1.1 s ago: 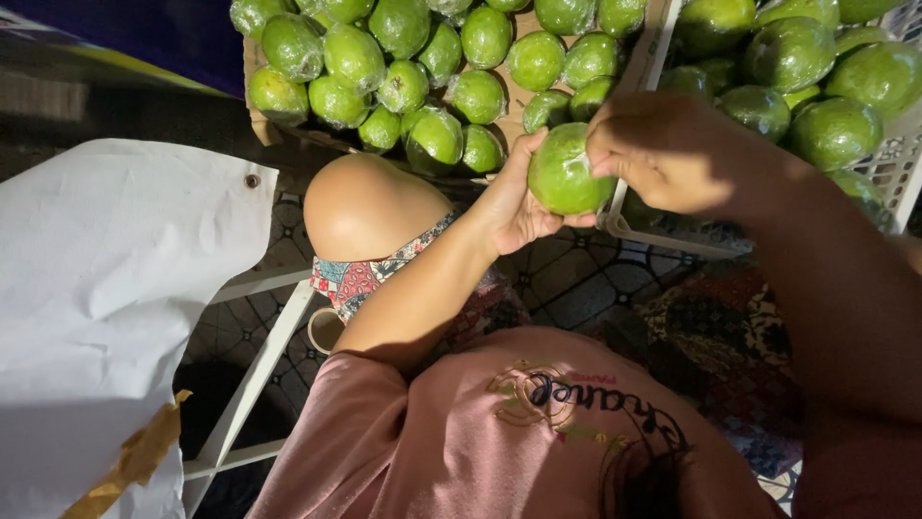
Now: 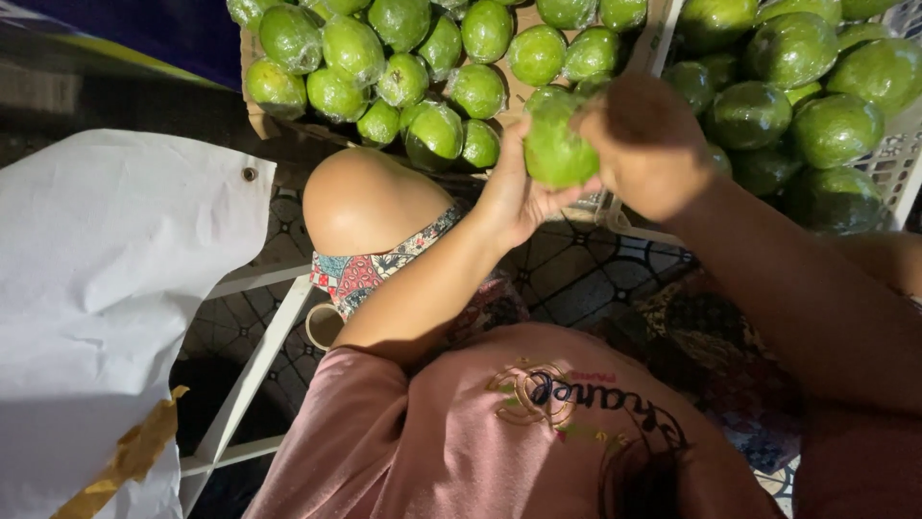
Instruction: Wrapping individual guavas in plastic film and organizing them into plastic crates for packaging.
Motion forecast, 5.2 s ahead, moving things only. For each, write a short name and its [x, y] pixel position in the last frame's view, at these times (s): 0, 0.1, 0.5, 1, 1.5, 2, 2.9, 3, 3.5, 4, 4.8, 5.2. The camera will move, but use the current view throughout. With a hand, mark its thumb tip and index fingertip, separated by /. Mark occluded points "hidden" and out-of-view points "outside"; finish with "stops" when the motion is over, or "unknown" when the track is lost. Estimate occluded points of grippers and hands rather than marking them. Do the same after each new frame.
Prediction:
large green guava wrapped in plastic film: [562, 143] [540, 119] [518, 103] [515, 101] [541, 114] [574, 128] [609, 184] [617, 190] [601, 194] [578, 190] stops
left hand: [531, 116]/[573, 132] [504, 112]/[523, 102] [529, 142]/[458, 100] [508, 128]/[461, 94] [497, 125]/[516, 91] [545, 126]/[545, 98] [602, 197]/[590, 151] [609, 199]/[602, 155] [573, 200]/[597, 160] [558, 208]/[566, 161] [555, 210]/[561, 162] [562, 203]/[570, 161]
right hand: [584, 125]/[589, 135] [591, 120]/[582, 108] [588, 99]/[588, 80] [581, 102]/[572, 105] [574, 128]/[569, 79] [601, 134]/[617, 87] [616, 189]/[649, 146] [626, 195]/[655, 157] outside outside outside outside

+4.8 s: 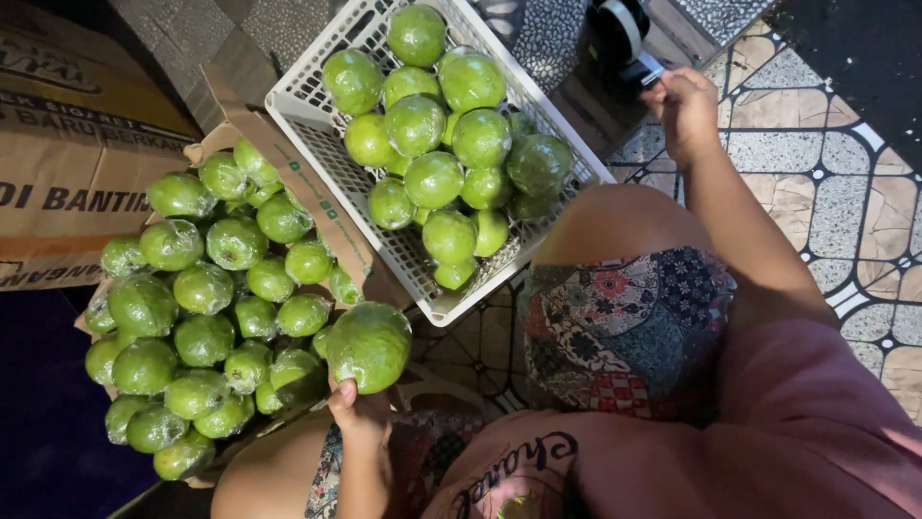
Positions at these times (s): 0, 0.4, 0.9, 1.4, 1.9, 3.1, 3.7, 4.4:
large green guava wrapped in plastic film: [369, 346] [366, 344] [370, 355] [279, 346] [192, 429] [191, 433] [206, 422] [235, 402]
strip of clear adhesive tape: [651, 78] [651, 89] [660, 121] hidden hidden hidden hidden hidden
left hand: [353, 385]/[348, 334] [347, 382]/[346, 332] [349, 391]/[346, 329] [272, 386]/[264, 325] [252, 403]/[194, 385] [235, 427]/[176, 410] [231, 436]/[185, 413] [222, 457]/[226, 369]
right hand: [659, 76]/[664, 85] [656, 96]/[651, 99] [658, 122]/[665, 134] [431, 129]/[395, 125] [217, 472]/[168, 458] [218, 444]/[194, 449] [224, 431]/[219, 391] [251, 467]/[209, 367]

